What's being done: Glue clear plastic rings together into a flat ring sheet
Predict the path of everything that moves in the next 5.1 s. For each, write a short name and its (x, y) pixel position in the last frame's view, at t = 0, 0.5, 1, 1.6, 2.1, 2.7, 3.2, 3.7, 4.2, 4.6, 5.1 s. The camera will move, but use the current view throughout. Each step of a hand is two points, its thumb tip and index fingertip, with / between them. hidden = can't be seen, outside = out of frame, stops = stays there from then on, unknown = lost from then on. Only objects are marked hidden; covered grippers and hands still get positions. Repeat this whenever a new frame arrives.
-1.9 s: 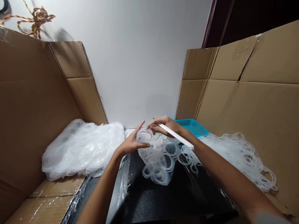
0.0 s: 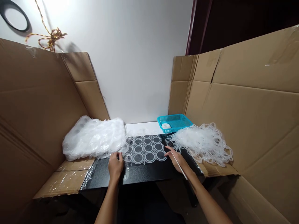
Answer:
white pen-shaped tool: (179, 166) (180, 162) (181, 160) (179, 157) (172, 146) (172, 148) (172, 156) (166, 137) (169, 140) (169, 143) (167, 139)
left hand: (121, 152)/(121, 156) (116, 154)/(118, 156) (136, 134)/(134, 132) (157, 159)/(159, 158) (162, 163)/(164, 159) (161, 163)/(163, 159) (161, 162)/(163, 159) (160, 163)/(163, 160) (156, 148)/(158, 146) (157, 151)/(160, 150) (157, 152)/(160, 150)
right hand: (168, 151)/(164, 147) (169, 148)/(165, 146) (169, 149)/(165, 151) (166, 153)/(168, 155) (162, 154)/(164, 154) (163, 154)/(163, 155) (163, 152)/(159, 150) (159, 135)/(158, 136) (160, 140)/(158, 143) (161, 142)/(158, 141) (159, 145)/(159, 146)

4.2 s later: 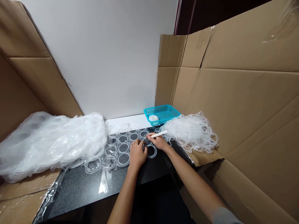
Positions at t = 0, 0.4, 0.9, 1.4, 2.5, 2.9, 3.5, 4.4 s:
white pen-shaped tool: (158, 134) (158, 138) (156, 134) (156, 134) (160, 128) (154, 129) stops
left hand: (144, 146)/(146, 144) (145, 149)/(148, 147) (145, 150)/(148, 147) (145, 150)/(148, 145) (145, 150)/(148, 147) (145, 150)/(148, 148) (141, 139)/(144, 134) (142, 142)/(144, 137)
right hand: (148, 136)/(146, 139) (149, 138)/(145, 138) (147, 142)/(147, 142) (148, 142)/(146, 142) (152, 124)/(149, 123) (146, 134)/(145, 136) stops

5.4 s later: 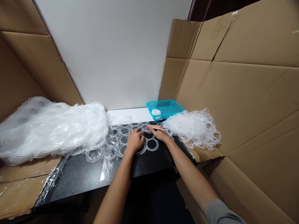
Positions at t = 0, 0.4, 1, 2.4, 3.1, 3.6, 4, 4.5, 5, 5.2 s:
clear plastic ring sheet: (124, 140) (124, 140) (125, 139) (124, 140) (123, 139) (124, 138) (125, 140) (123, 132) (126, 152) (128, 155)
white pen-shaped tool: (159, 129) (157, 127) (156, 126) (164, 122) (213, 114) (182, 132) (157, 157) (158, 144) (174, 178) (174, 167)
left hand: (143, 135)/(145, 132) (144, 133)/(144, 128) (145, 133)/(145, 130) (143, 133)/(145, 132) (144, 133)/(145, 131) (143, 132)/(144, 130) (100, 160)/(102, 157) (86, 147)/(87, 148) (90, 176)/(91, 181) (97, 170)/(95, 166)
right hand: (148, 127)/(145, 128) (148, 129)/(145, 128) (148, 129)/(144, 129) (159, 117)/(155, 116) (198, 115)/(195, 116) (170, 124)/(164, 123) (149, 147)/(147, 146) (153, 131)/(151, 132) (158, 160)/(158, 166) (158, 152)/(154, 154)

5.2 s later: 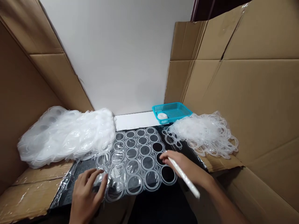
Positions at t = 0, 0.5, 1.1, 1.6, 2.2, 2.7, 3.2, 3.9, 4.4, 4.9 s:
white pen-shaped tool: (183, 175) (164, 127) (164, 128) (164, 128) (161, 139) (156, 123) (160, 123) (159, 124) (160, 124) (155, 128)
left hand: (105, 174)/(103, 170) (158, 148)/(157, 142) (158, 148)/(157, 142) (158, 148)/(158, 143) (157, 148)/(155, 142) (157, 149)/(156, 145) stops
right hand: (164, 159)/(160, 160) (154, 134)/(154, 135) (155, 137)/(156, 137) (155, 136)/(156, 137) (154, 138)/(150, 138) (152, 121)/(149, 121) (152, 130)/(152, 132) (151, 130)/(150, 132) (152, 130)/(151, 132) (152, 127)/(149, 127)

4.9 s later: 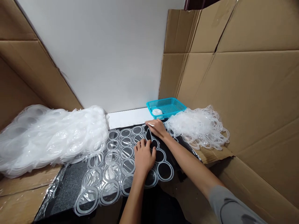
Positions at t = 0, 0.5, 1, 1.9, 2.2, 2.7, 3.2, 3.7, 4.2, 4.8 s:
white pen-shaped tool: (150, 125) (145, 115) (145, 123) (145, 126) (140, 131) (149, 127) (150, 130) (152, 129) (151, 130) (150, 135)
left hand: (153, 147)/(151, 143) (154, 148)/(152, 143) (154, 149)/(154, 147) (154, 150)/(155, 147) (155, 151)/(155, 147) (151, 148)/(155, 149) (141, 152)/(141, 143) (144, 151)/(142, 141) (144, 151)/(141, 141) (144, 152)/(145, 145)
right hand: (147, 124)/(143, 125) (141, 116)/(139, 117) (137, 130)/(137, 132) (137, 131)/(136, 133) (136, 130)/(133, 130) (141, 132)/(140, 133) (140, 139)/(144, 138) (141, 137)/(144, 137) (141, 140)/(144, 139) (141, 142)/(137, 142)

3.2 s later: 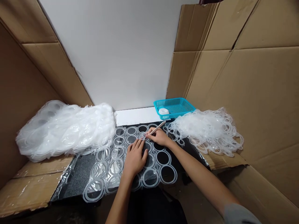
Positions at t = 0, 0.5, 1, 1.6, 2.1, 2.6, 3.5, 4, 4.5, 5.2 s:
clear plastic ring sheet: (131, 156) (132, 156) (132, 156) (132, 156) (132, 156) (133, 153) (134, 146) stops
white pen-shaped tool: (156, 129) (157, 128) (157, 129) (155, 134) (159, 127) (165, 123) (154, 128) (153, 127) (154, 131) (161, 126)
left hand: (146, 150)/(146, 141) (149, 149)/(147, 139) (148, 149)/(146, 139) (148, 151)/(150, 144) (148, 150)/(150, 143) (149, 141)/(146, 133) (148, 153)/(147, 143) (158, 165)/(161, 162) (151, 152)/(151, 145) (151, 152)/(151, 144)
right hand: (145, 137)/(149, 137) (146, 135)/(150, 135) (146, 138)/(149, 137) (146, 140)/(142, 139) (151, 126)/(148, 127) (154, 122)/(152, 124) (144, 135)/(145, 137) (144, 135)/(145, 137) (145, 137)/(143, 139) (154, 122)/(150, 122)

